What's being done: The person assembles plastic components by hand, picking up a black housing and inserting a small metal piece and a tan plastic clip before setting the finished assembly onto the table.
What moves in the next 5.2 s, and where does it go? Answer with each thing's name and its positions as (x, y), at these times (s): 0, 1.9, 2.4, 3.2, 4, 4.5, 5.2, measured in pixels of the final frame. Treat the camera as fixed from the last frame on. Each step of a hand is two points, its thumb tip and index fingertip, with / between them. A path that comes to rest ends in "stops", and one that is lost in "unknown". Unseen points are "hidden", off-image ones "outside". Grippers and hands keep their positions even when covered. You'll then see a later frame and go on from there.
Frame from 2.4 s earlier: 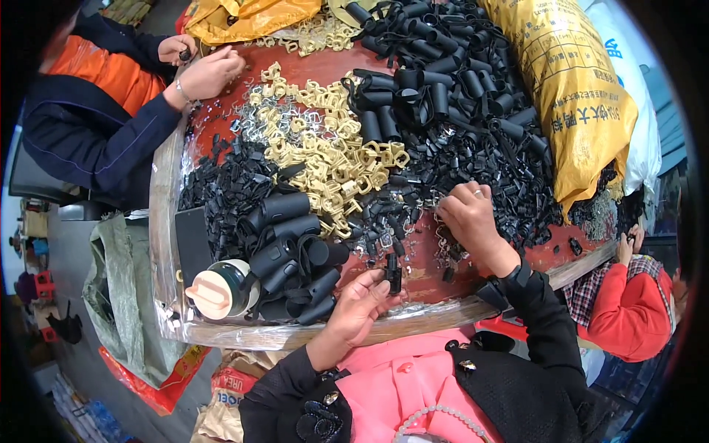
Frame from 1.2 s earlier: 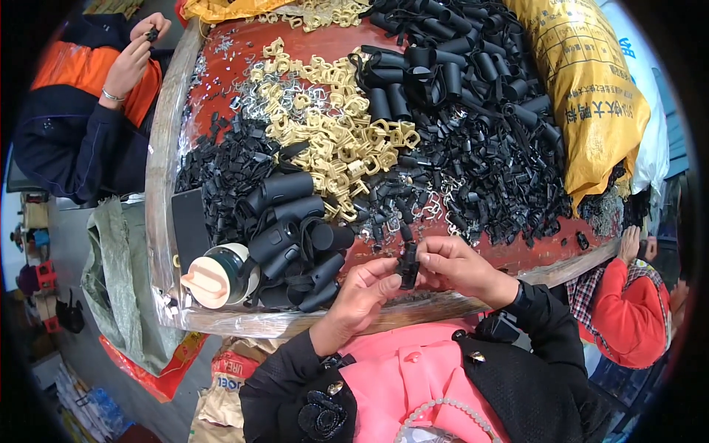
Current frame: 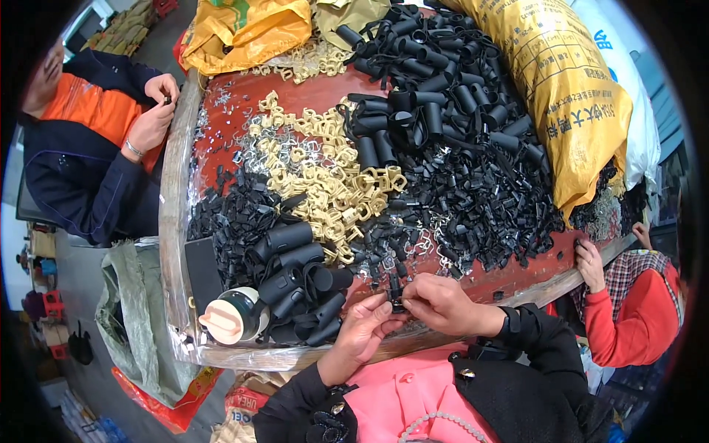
black plastic inner mechanism: (395, 293) (384, 288) (392, 297) (398, 304) (403, 327) (394, 313) (383, 293)
tan plastic clip: hidden (400, 287) (418, 292) (410, 315) (407, 325) (398, 317) (385, 306)
left hand: (386, 304)/(398, 294) (383, 305)/(390, 287) (386, 310)/(392, 297) (391, 317)/(401, 302) (395, 324)/(405, 321) (405, 339)/(413, 335) (379, 308)/(386, 298)
right hand: (406, 304)/(410, 299) (401, 296)/(400, 290) (427, 300)/(425, 283) (418, 317)/(417, 300) (428, 323)/(411, 312) (426, 330)/(412, 323) (434, 254)/(431, 247)

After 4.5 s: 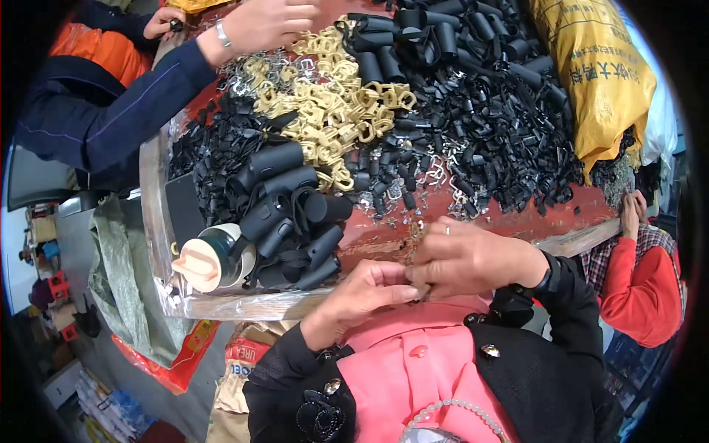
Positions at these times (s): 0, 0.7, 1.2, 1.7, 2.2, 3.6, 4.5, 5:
black plastic inner mechanism: (401, 255) (388, 231) (392, 234) (406, 218) (428, 227) (419, 239) (405, 240) (402, 230)
tan plastic clip: (405, 260) (391, 246) (393, 249) (407, 234) (422, 229) (405, 240) hidden hidden
black cylindrical housing: hidden hidden hidden hidden hidden (457, 238) (424, 241) (416, 240)
left hand: (412, 288)/(421, 282) (383, 248)/(391, 237) (386, 254)/(395, 240) (401, 241)/(406, 226) (420, 236)/(429, 224) (408, 245)/(405, 227) (413, 252)/(402, 216) (406, 248)/(393, 205)
right hand: (438, 278)/(422, 268) (447, 190)/(443, 182) (413, 193)/(411, 181) (430, 219)/(423, 210) (436, 236)/(433, 220) (454, 261)/(442, 222) (422, 258)/(413, 211) (431, 274)/(391, 206)

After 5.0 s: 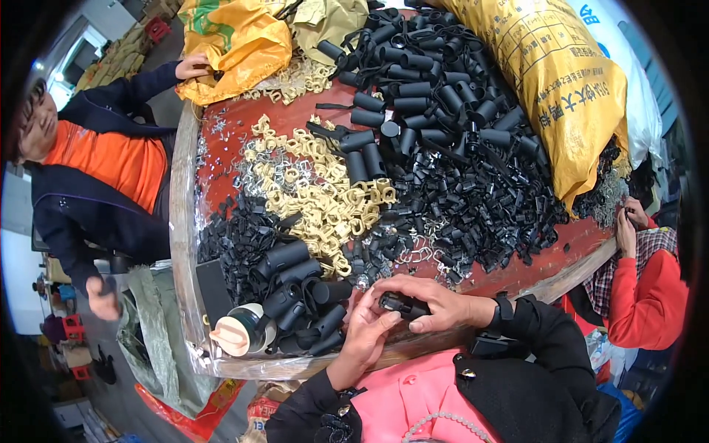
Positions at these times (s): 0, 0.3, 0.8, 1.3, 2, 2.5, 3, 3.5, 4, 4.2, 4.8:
black cylindrical housing: (408, 307) (410, 308) (413, 312) (369, 313) (307, 310) stops
black plastic inner mechanism: hidden hidden hidden hidden hidden (401, 327) (397, 319) (400, 317) (400, 314) stops
left hand: (397, 315)/(386, 279) (396, 313)/(389, 281) (395, 309)/(389, 281) (311, 308)/(293, 282) (385, 337)/(386, 308) (400, 337)/(413, 320) (391, 326)/(406, 309) (392, 325)/(406, 311) (391, 323)/(405, 307) (391, 323)/(405, 306) (398, 319)/(407, 310)
right hand: (412, 335)/(379, 284) (422, 310)/(383, 283) (411, 310)/(389, 295) (462, 202)/(466, 183) (521, 199)/(526, 186) (432, 280)/(422, 272) (428, 277)/(423, 269) (433, 281)/(430, 276) (434, 267)/(431, 263) (438, 267)/(434, 264) (414, 322)/(405, 317)

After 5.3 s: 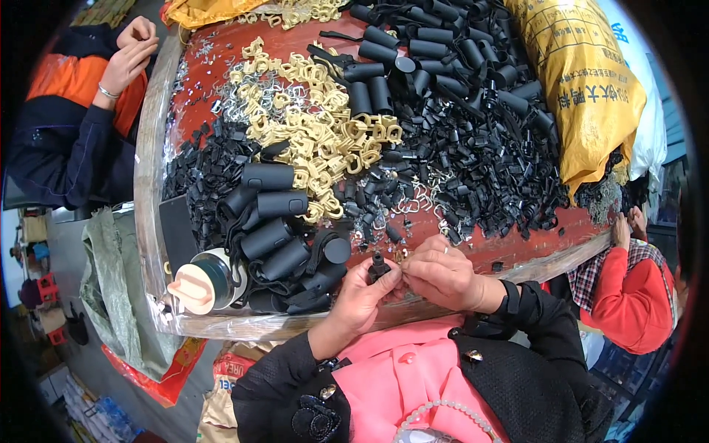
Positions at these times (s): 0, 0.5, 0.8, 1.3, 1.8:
black plastic inner mechanism: (379, 269) (382, 273) (380, 269) (385, 268) (401, 272)
left hand: (394, 270)/(396, 272) (399, 273)/(399, 279) (397, 267)/(399, 274) (393, 271)/(399, 267) (387, 270)/(400, 259)

